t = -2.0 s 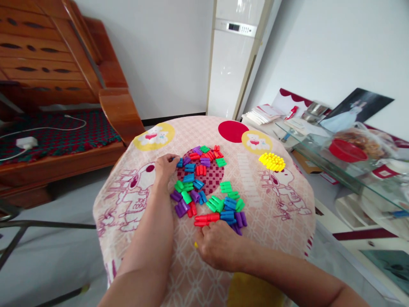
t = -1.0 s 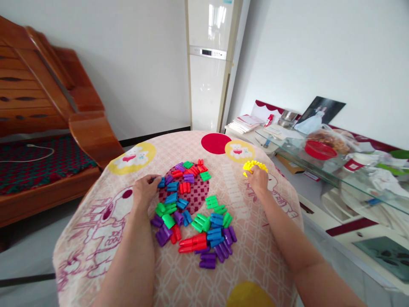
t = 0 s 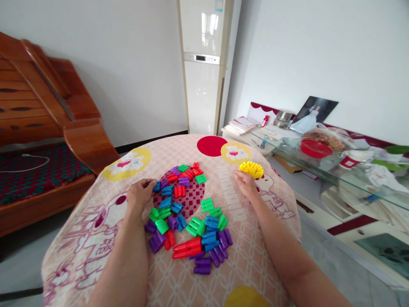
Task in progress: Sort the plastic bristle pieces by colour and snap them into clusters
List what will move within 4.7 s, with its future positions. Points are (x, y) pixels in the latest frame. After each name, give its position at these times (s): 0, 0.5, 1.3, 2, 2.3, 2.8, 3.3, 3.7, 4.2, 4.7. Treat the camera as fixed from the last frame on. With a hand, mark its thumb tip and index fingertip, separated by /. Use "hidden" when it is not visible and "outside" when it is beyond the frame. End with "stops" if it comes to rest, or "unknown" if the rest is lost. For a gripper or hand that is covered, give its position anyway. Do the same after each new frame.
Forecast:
heap of mixed-colour bristle pieces: (187, 217) (187, 217) (187, 217) (182, 213) (177, 201) (174, 211) (163, 203) (162, 197) stops
red bristle piece: (180, 252) (180, 252) (180, 252) (180, 252) (180, 252) (180, 252) (146, 252) stops
red bristle piece: (194, 247) (194, 247) (194, 247) (194, 247) (194, 247) (194, 247) (159, 231) stops
left hand: (154, 182)/(153, 182) (155, 181)/(155, 182) (191, 173)/(193, 169) (223, 231)/(226, 222) (186, 204)/(193, 203) (244, 256)/(246, 236) (196, 210)/(205, 202) (199, 176)/(200, 171) (201, 174)/(204, 173) (207, 176)/(210, 173)
right hand: (236, 175)/(232, 172) (232, 179)/(227, 176) (213, 177)/(208, 174) (217, 174)/(212, 173) (217, 175)/(212, 173) (216, 175)/(212, 174) (216, 176)/(211, 175) (216, 176)/(211, 175) (216, 173)/(212, 170) (213, 175)/(212, 171)

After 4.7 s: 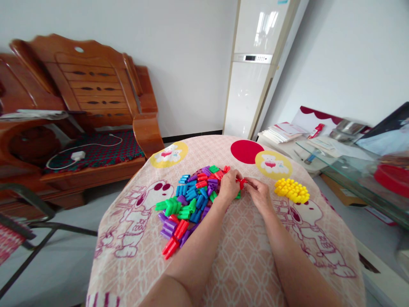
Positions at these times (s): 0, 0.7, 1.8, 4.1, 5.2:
red bristle cluster: (242, 182) (255, 182) stops
red bristle piece: (181, 229) (181, 229) (181, 229) hidden (249, 186)
left hand: (237, 183)/(241, 180) (200, 171)/(202, 169) (249, 186)/(255, 184) (193, 211)/(194, 207) (248, 189)/(252, 185)
right hand: (244, 184)/(243, 179) (259, 183)/(256, 182) (266, 179)/(260, 176) (265, 180)/(259, 180) (265, 179)/(258, 183)

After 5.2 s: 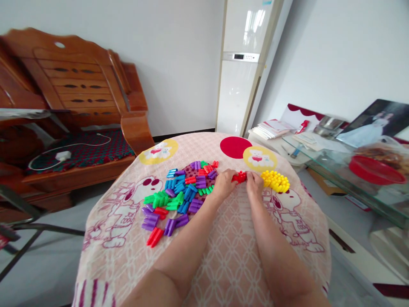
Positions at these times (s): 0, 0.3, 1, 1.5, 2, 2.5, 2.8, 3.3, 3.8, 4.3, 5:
red bristle piece: (155, 237) (155, 237) (155, 237) (161, 234) (162, 217) (167, 204) (196, 184) (198, 180) stops
red bristle piece: (161, 213) (161, 213) (161, 213) (161, 213) hidden hidden hidden hidden hidden (234, 183) (231, 180)
left hand: (234, 182)/(238, 178) (236, 183)/(237, 173) (234, 181)/(237, 171) (167, 230)/(169, 225) (166, 217)/(166, 212) (173, 204)/(173, 199) (198, 188)/(200, 179) (187, 179)/(193, 175) (196, 165)/(198, 160) (236, 187)/(237, 186) (231, 184)/(232, 179)

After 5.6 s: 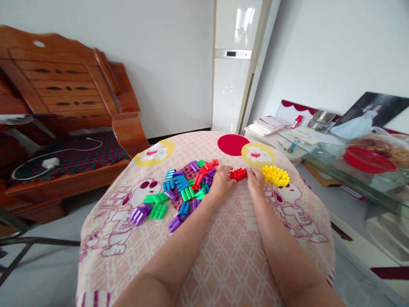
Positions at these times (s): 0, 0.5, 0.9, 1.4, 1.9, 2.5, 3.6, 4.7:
left hand: (232, 180)/(234, 171) (212, 172)/(214, 166) (202, 176)/(201, 174) (239, 187)/(237, 186) (235, 178)/(235, 178) (206, 163)/(209, 159) (205, 169)/(204, 167) (230, 167)/(233, 168)

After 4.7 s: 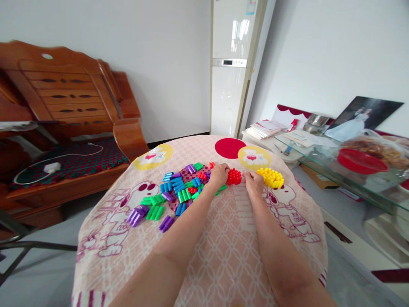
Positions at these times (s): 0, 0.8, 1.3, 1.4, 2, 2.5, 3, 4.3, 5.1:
red bristle piece: (212, 165) (212, 165) (212, 165) (212, 165) (212, 165) (212, 165) (212, 163) (225, 172) hidden
left hand: (226, 170)/(229, 171) (202, 179)/(207, 173) (203, 179)/(206, 175) (200, 176)/(202, 173) (225, 168)/(226, 167) (208, 163)/(212, 157) (212, 168)/(214, 165) (221, 174)/(223, 171) (219, 174)/(221, 173)

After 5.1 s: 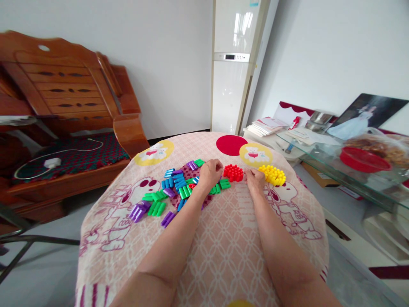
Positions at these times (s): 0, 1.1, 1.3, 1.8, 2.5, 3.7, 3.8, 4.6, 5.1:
red bristle piece: (192, 186) (183, 171) (198, 169) (221, 170) (225, 172) hidden hidden hidden hidden
green bristle piece: (225, 183) (225, 183) (225, 183) (225, 183) (225, 183) (225, 183) (225, 183) (221, 182) (218, 178)
left hand: (220, 171)/(223, 170) (186, 176)/(189, 173) (203, 171)/(205, 167) (219, 173)/(223, 169) (221, 174)/(225, 172) (171, 161)/(172, 158) (172, 163)/(173, 160) (175, 164)/(176, 162) (178, 165)/(179, 162)
right hand: (246, 169)/(245, 176) (247, 169)/(245, 176) (246, 170)/(245, 176) (246, 170)/(245, 177) (246, 170)/(245, 177) (247, 169)/(245, 175) (248, 168)/(246, 174) (222, 187)/(221, 183) (218, 181)/(221, 184)

